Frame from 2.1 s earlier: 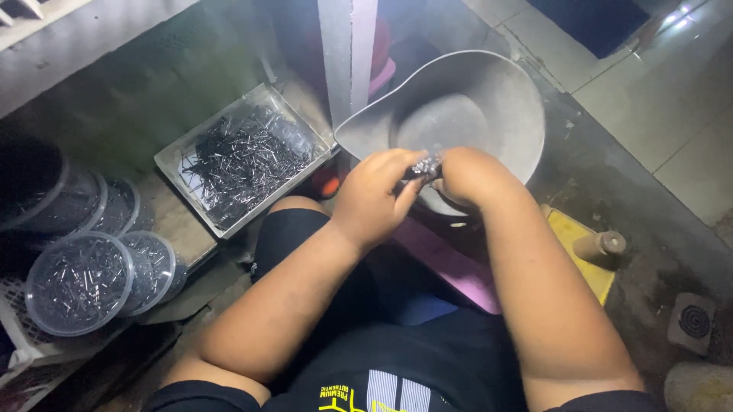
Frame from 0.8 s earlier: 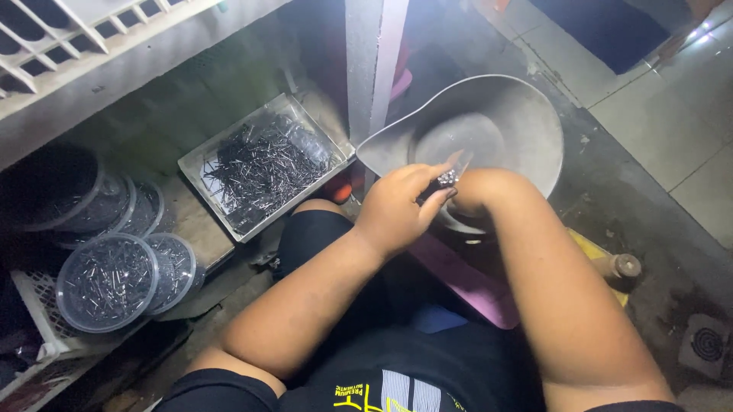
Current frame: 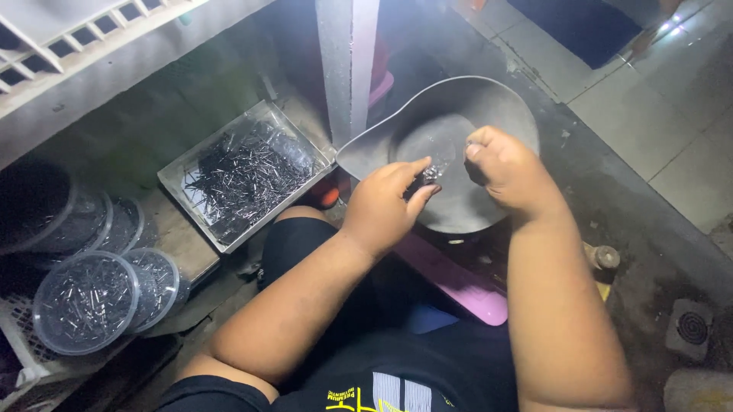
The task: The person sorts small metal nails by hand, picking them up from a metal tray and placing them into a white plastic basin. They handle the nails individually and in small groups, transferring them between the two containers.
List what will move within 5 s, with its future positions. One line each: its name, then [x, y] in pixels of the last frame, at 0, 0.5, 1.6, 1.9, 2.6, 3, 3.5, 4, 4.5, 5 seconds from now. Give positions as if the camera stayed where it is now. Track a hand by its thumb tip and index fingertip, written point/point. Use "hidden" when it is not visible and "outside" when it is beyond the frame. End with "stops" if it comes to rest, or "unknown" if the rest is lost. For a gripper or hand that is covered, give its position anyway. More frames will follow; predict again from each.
small clear bag of nails: [429, 175] [443, 175] [443, 169] [438, 168] [425, 172] [426, 170] [423, 174] [424, 171] [440, 170] [437, 180]
left hand: [432, 188]/[429, 159] [444, 186]/[442, 158] [446, 179]/[444, 153] [439, 179]/[438, 150] [422, 180]/[426, 156] [423, 180]/[427, 156] [423, 184]/[427, 158] [427, 180]/[429, 153] [442, 183]/[442, 150] [435, 195]/[440, 170]
right hand: [471, 151]/[463, 158] [478, 145]/[481, 144] [474, 135]/[472, 137] [492, 134]/[486, 131] [460, 195]/[459, 196] [453, 191]/[447, 199] [444, 187]/[437, 200] [471, 140]/[469, 134] [470, 147]/[469, 141] [444, 179]/[446, 164]

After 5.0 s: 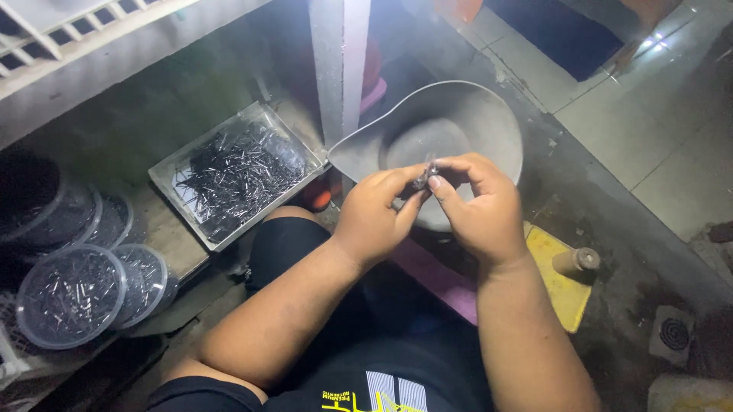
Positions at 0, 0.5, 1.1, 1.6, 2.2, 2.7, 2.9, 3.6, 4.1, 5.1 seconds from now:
small clear bag of nails: [425, 179] [343, 205] [211, 218] [209, 218] [207, 218] [207, 218] [207, 218] hidden hidden hidden
left hand: [423, 193]/[428, 168] [340, 209]/[343, 202] [215, 209]/[215, 201] [229, 215]/[235, 206] [266, 187]/[255, 165] [258, 186]/[253, 175] [259, 186]/[257, 177] [258, 174]/[257, 167] [249, 168]/[243, 164] [258, 192]/[256, 172]
right hand: [432, 177]/[434, 163] [351, 202]/[353, 198] [269, 223]/[266, 205] [273, 213]/[268, 200] [274, 201]/[272, 185] [274, 195]/[270, 177] [270, 196]/[268, 173] [267, 182]/[270, 175] [271, 165]/[272, 164] [275, 184]/[274, 174]

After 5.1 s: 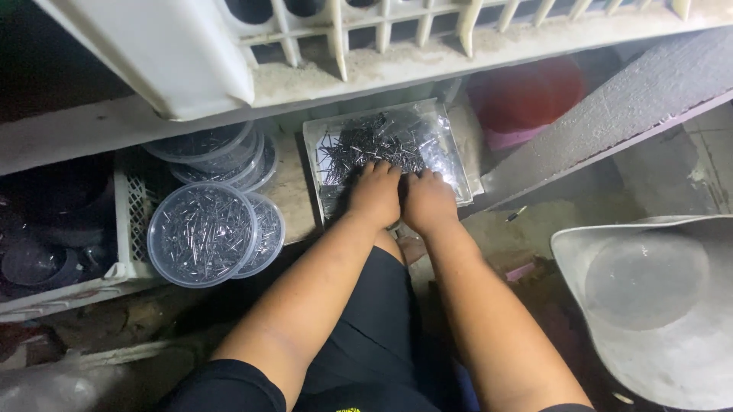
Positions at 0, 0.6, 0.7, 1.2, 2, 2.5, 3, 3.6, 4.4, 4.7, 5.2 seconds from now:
handful of metal nails: hidden hidden hidden [402, 182] [407, 176] [407, 174] [406, 171] [405, 157] [470, 123] [598, 164] [686, 283]
left hand: [391, 197]/[398, 174] [391, 202]/[394, 174] [389, 195]/[394, 175] [390, 178]/[394, 168] [392, 170]/[395, 162] [393, 171]/[394, 162] [391, 170]/[390, 161] [381, 158]/[372, 153] [444, 140]/[429, 131] [573, 194]/[563, 172] [676, 308]/[683, 290]
right hand: [413, 198]/[414, 184] [413, 190]/[412, 184] [412, 189]/[413, 184] [419, 189]/[422, 177] [418, 178]/[421, 167] [420, 179]/[422, 167] [423, 180]/[423, 169] [416, 166]/[417, 153] [495, 143]/[512, 117] [643, 206]/[654, 173] [729, 322]/outside

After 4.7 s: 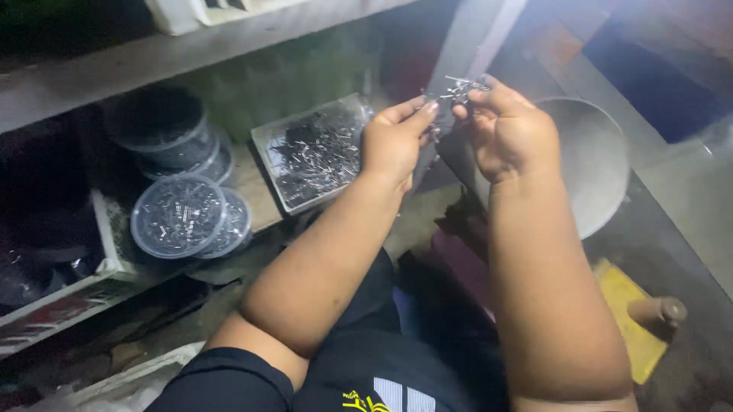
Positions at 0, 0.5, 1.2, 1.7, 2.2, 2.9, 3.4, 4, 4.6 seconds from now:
handful of metal nails: [456, 92] [540, 163] [521, 208] [517, 211] stops
left hand: [436, 106]/[431, 98] [527, 171]/[529, 159] [525, 195]/[533, 189] [509, 190]/[522, 178] [372, 137]/[377, 130] [341, 167]/[328, 153] [340, 171]/[335, 160] [337, 168]/[340, 160] [336, 156]/[338, 149]
right hand: [471, 98]/[477, 81] [558, 169]/[567, 154] [550, 194]/[547, 181] [545, 158]/[552, 145] [390, 122]/[387, 109] [354, 167]/[339, 137] [359, 169]/[351, 150] [359, 163]/[356, 152] [356, 155]/[358, 152]

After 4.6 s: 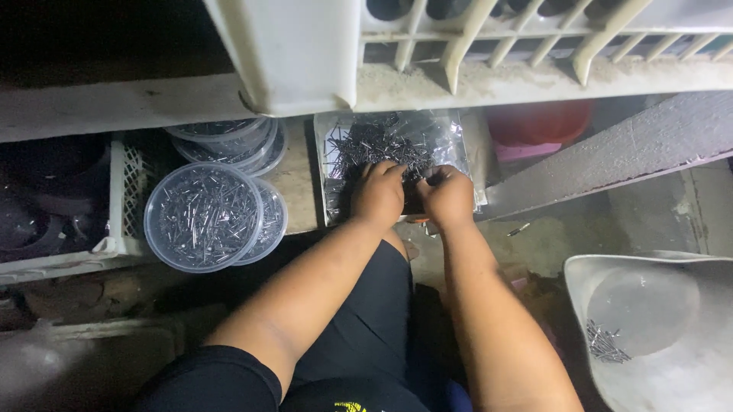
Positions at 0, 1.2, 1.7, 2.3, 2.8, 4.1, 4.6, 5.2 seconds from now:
handful of metal nails: [415, 175] [595, 276] [687, 363] [690, 383] hidden hidden hidden hidden
empty clear plastic bag: hidden hidden hidden hidden hidden [431, 162] [436, 161] [445, 168]
left hand: [401, 176]/[405, 168] [542, 222]/[608, 232] [693, 325]/[685, 320] [711, 351]/[707, 317] [568, 282]/[589, 259] [424, 171]/[420, 163] [428, 175]/[416, 155] [422, 166]/[412, 159]
right hand: [424, 183]/[426, 179] [606, 276]/[629, 277] [680, 373]/[702, 375] [673, 363]/[689, 358] [556, 277]/[568, 269] [437, 196]/[437, 183] [452, 184]/[455, 165] [463, 187]/[469, 176]

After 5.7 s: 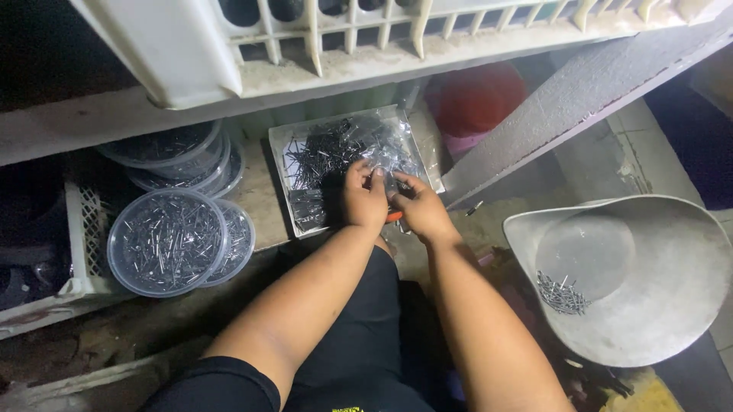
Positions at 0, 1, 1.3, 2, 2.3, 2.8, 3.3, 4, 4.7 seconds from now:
empty clear plastic bag: [389, 168] [549, 327] [584, 377] [623, 388] [628, 369] [627, 292] [607, 286] [609, 286] [617, 293]
left hand: [379, 172]/[369, 162] [543, 315]/[527, 264] [562, 353]/[553, 349] [572, 373]/[672, 374] [608, 355]/[640, 347] [597, 280]/[615, 270] [585, 265]/[609, 264] [578, 269]/[603, 259] [582, 277]/[603, 272]
right hand: [391, 199]/[392, 175] [579, 347]/[568, 339] [642, 411]/[615, 411] outside [653, 399]/[642, 391] [661, 311]/[650, 296] [634, 303]/[633, 293] [635, 299]/[628, 295] [649, 308]/[640, 301]

